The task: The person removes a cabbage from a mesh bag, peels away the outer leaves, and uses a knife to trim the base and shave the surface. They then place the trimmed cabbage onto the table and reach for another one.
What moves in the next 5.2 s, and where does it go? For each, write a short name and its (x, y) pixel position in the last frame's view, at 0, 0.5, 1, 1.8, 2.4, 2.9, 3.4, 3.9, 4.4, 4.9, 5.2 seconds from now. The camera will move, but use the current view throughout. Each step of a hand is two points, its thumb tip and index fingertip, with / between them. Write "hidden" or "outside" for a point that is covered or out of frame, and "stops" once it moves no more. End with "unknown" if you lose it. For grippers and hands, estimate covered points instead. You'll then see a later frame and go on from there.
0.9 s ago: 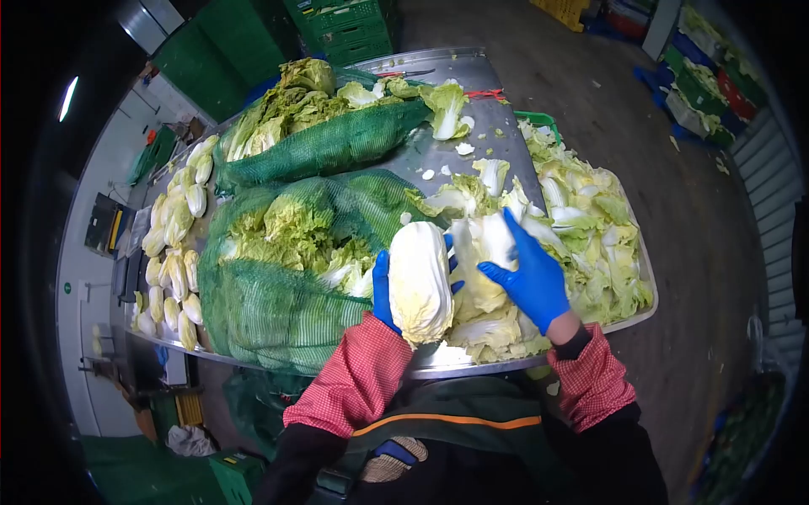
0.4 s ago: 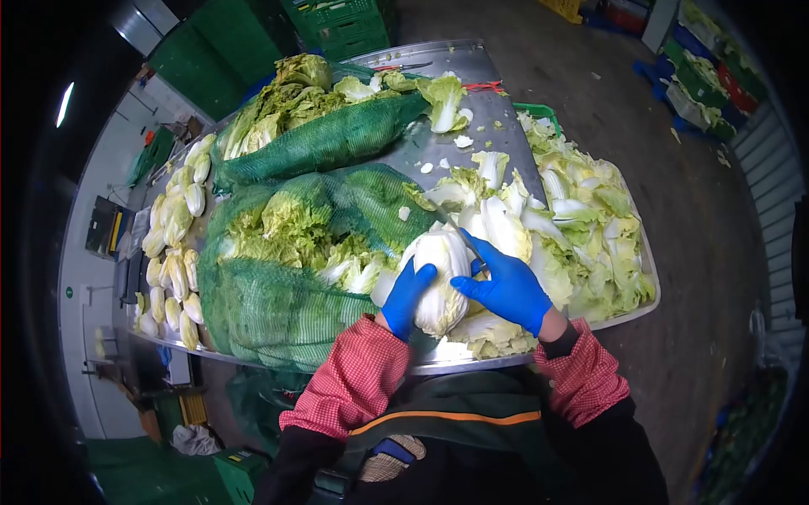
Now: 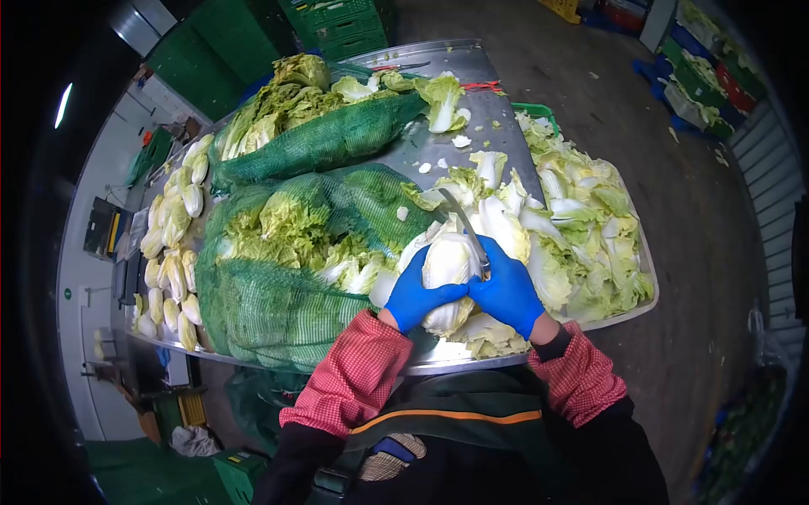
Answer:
pale napa cabbage head: (449, 278) (416, 271) (440, 276) (422, 272) (454, 272) (461, 274) (466, 258) (454, 248) (356, 256) (324, 268) (354, 272)
curved trimming knife: (468, 230) (502, 229) (465, 231) (475, 218) (481, 223) (486, 223) (487, 218) hidden hidden hidden (373, 230)
left hand: (464, 290)/(444, 245) (374, 244)/(434, 231) (418, 257)/(437, 247) (383, 235)/(462, 226) (402, 244)/(431, 238) (416, 252)/(447, 249) (422, 248)/(436, 236) (340, 252)/(387, 244) (286, 267)/(322, 250) (289, 252)/(330, 241) (331, 257)/(362, 249)
right hand: (466, 278)/(471, 230) (496, 265)/(508, 222) (459, 274)/(465, 232) (467, 271)/(476, 232) (478, 265)/(474, 242) (485, 256)/(477, 242) (472, 255)/(477, 231) (483, 232)/(449, 228) (372, 239)/(352, 237) (324, 259)/(330, 243) (363, 275)/(374, 242)

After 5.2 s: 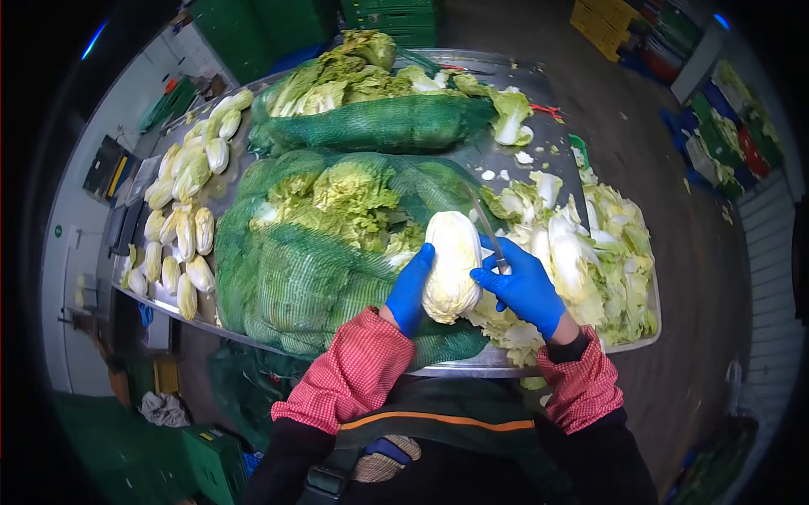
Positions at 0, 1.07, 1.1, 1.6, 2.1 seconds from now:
pale napa cabbage head: (451, 265) (502, 282) (503, 282) (500, 292) (507, 277)
curved trimming knife: (487, 227) (534, 235) (534, 236) (548, 244) (536, 250)
left hand: (430, 245)/(451, 243) (504, 287)/(487, 251) (506, 287)/(488, 252) (488, 267)/(497, 269) (489, 260)/(503, 256)
right hand: (475, 270)/(479, 239) (525, 286)/(525, 245) (526, 287)/(526, 246) (536, 287)/(532, 256) (521, 299)/(534, 260)

